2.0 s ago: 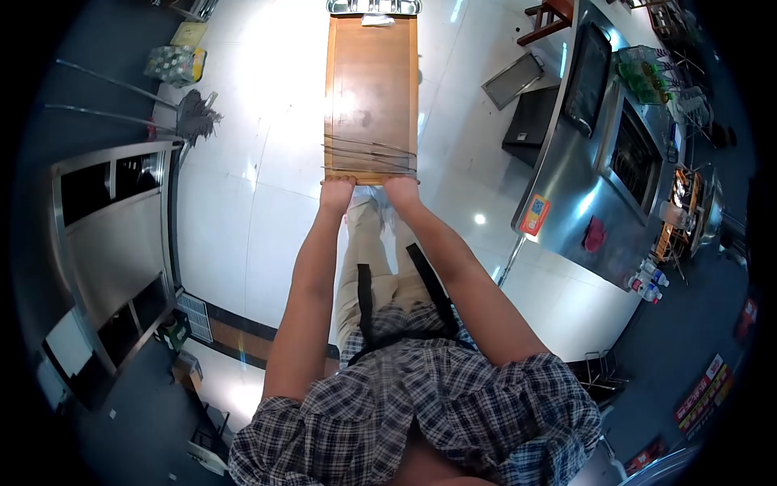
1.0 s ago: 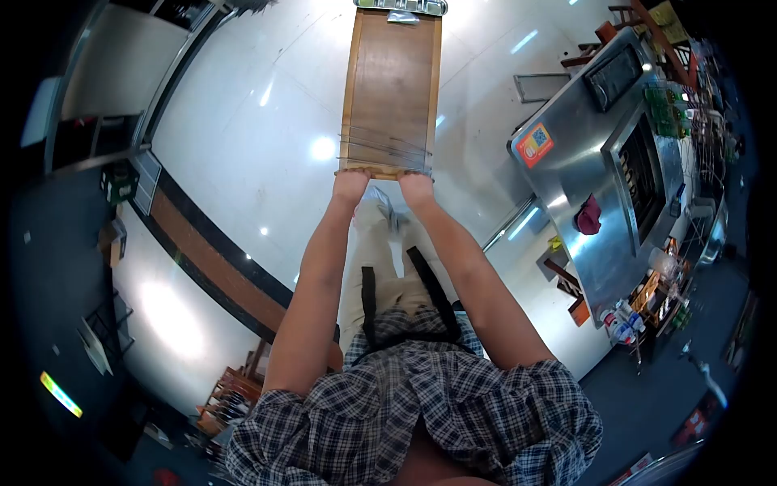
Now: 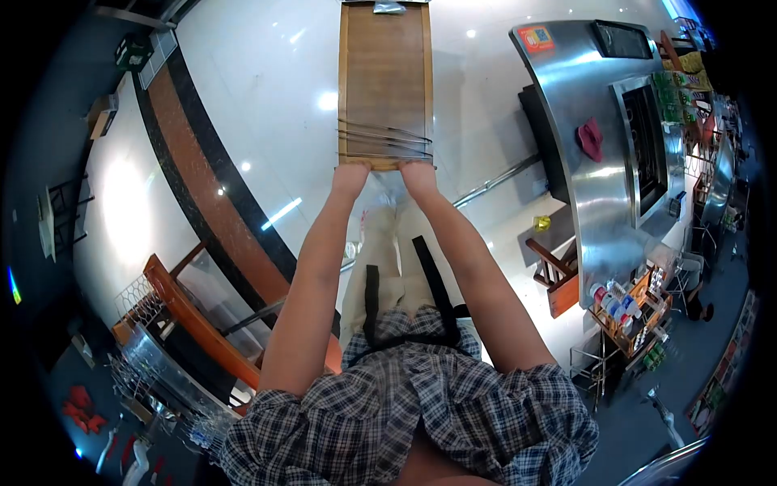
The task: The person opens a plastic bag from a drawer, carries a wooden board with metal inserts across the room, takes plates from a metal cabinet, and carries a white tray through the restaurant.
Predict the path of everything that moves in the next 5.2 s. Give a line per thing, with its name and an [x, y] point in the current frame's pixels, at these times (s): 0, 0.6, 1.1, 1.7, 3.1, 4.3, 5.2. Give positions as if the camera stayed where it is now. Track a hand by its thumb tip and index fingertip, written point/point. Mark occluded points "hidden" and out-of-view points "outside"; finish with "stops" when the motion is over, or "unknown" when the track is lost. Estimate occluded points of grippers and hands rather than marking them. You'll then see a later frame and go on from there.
wooden serving cart with metal condiment tray and tongs: [385, 83] [414, 157] [421, 213] [433, 266] [451, 325] [445, 311] [439, 317]
left hand: [362, 171]/[363, 171] [389, 244]/[389, 242] [401, 285]/[400, 283] [420, 327]/[419, 324] [456, 366]/[462, 360] [408, 259]/[417, 240] [410, 240]/[402, 230]
right hand: [407, 170]/[406, 169] [431, 240]/[429, 237] [438, 279]/[437, 278] [452, 318]/[452, 315] [475, 364]/[477, 359] [459, 356]/[462, 354] [467, 367]/[460, 366]

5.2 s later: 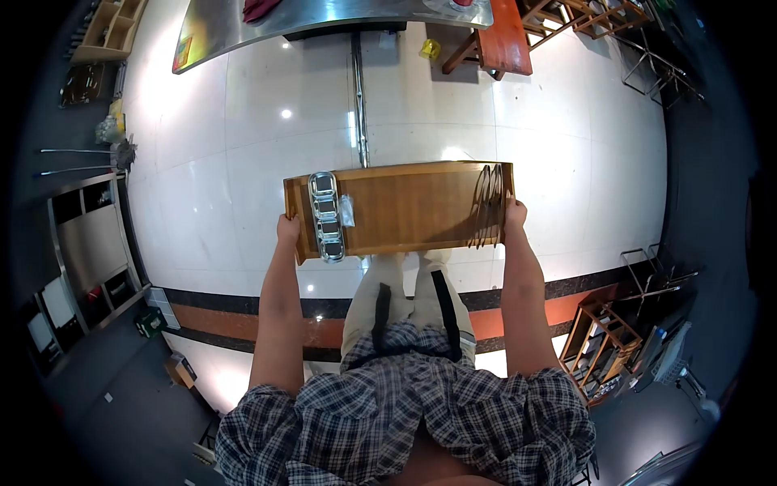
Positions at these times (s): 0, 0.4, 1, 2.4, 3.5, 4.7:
wooden serving cart with metal condiment tray and tongs: [398, 209] [405, 200] [452, 215] [525, 323] [520, 372] [577, 346]
left hand: [295, 214]/[290, 216] [299, 186]/[293, 193] [362, 133]/[350, 140] [599, 247]/[590, 234] [603, 324]/[603, 312] [628, 263]/[623, 251]
right hand: [508, 195]/[508, 201] [523, 210]/[519, 215] [536, 269]/[531, 271] [467, 396]/[457, 391] [443, 426]/[435, 421] [528, 411]/[526, 410]

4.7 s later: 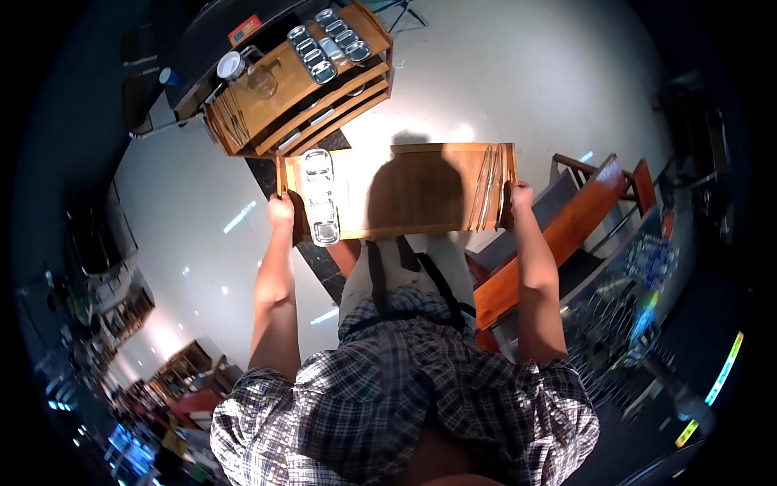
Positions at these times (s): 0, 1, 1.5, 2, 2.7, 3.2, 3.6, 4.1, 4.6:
wooden serving cart with metal condiment tray and tongs: [396, 191] [405, 199] [399, 197] [406, 194] [406, 200] [419, 198] [458, 200] [504, 196] [532, 190]
left hand: [284, 193]/[279, 196] [317, 246]/[314, 243] [377, 220]/[367, 209] [497, 185]/[494, 178] [511, 175]/[504, 174] [515, 183]/[513, 184] [549, 193]/[546, 193] [585, 184]/[583, 184] [605, 173]/[603, 173]
right hand: [511, 183]/[510, 184] [488, 147]/[487, 142] [495, 155]/[487, 144] [498, 141]/[486, 142] [481, 131]/[473, 131] [496, 144]/[490, 144] [535, 152]/[533, 156] [573, 149]/[572, 150] [591, 141]/[590, 142]

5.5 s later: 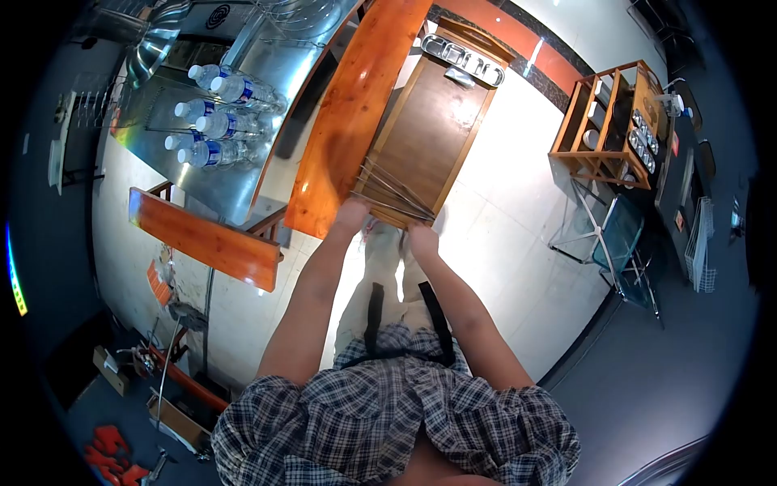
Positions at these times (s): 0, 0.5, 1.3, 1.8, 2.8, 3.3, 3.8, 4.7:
wooden serving cart with metal condiment tray and tongs: [431, 128] [425, 135] [398, 166] stops
long orange wooden bench: [200, 238] [200, 238] [200, 238] [200, 238] [200, 238] [200, 238] [200, 238] [176, 234]
left hand: [361, 210]/[364, 207] [332, 233]/[335, 220] [278, 215]/[288, 219] [287, 218]/[298, 217] [285, 227]/[289, 226] [249, 276]/[252, 274] [201, 316]/[203, 314] [134, 271]/[131, 263]
right hand: [410, 230]/[410, 229] [380, 239]/[385, 239] [349, 228]/[357, 225] [334, 227]/[341, 220] [313, 240]/[320, 236] [284, 283]/[285, 276] [248, 307]/[248, 304] [176, 254]/[179, 248]

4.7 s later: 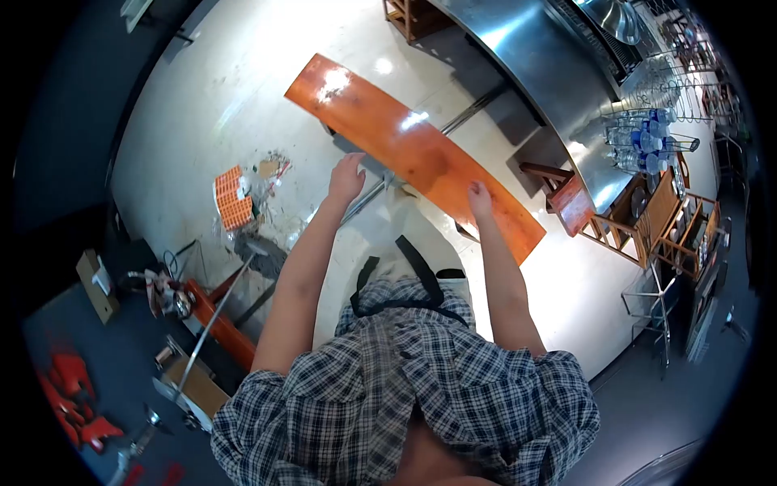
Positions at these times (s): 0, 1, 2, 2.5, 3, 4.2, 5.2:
long orange wooden bench: [416, 152] [401, 160] [432, 120] outside stops
wooden serving cart with empty top: [413, 17] [413, 17] [413, 17] [413, 17] [413, 17] outside outside
left hand: [365, 168]/[366, 151] [353, 133]/[354, 145] [392, 82]/[396, 91] [413, 58]/[415, 50] [341, 12]/[344, 12] outside outside
right hand: [473, 186]/[475, 180] [445, 138]/[457, 141] [486, 112]/[492, 113] [469, 133]/[483, 124] [404, 36]/[412, 29] outside outside

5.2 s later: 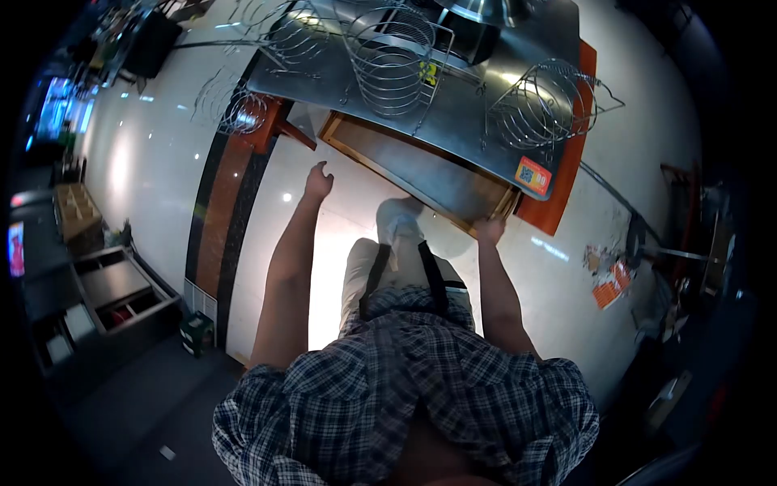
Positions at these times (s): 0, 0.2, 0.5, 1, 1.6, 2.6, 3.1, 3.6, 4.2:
wooden serving cart with empty top: [419, 170] [417, 172] [416, 160] [405, 171] [396, 176] [384, 178] [354, 187] stops
coiled wire rack: [233, 106] [233, 106] [233, 106] [233, 106] [233, 106] [233, 106] [233, 106] [233, 106] [277, 126]
left hand: [328, 176]/[324, 161] [318, 150]/[315, 140] [328, 136]/[327, 127] [312, 159]/[306, 156] [303, 175]/[300, 167] [305, 182]/[305, 178] [262, 221]/[263, 218] [207, 214]/[206, 208] [212, 135]/[208, 121]
right hand: [481, 216]/[496, 212] [491, 220]/[508, 221] [491, 217]/[498, 217] [486, 225]/[489, 227] [470, 229]/[491, 230] [457, 232]/[474, 229] [352, 210]/[355, 211] [254, 184]/[258, 186] [236, 104]/[231, 96]

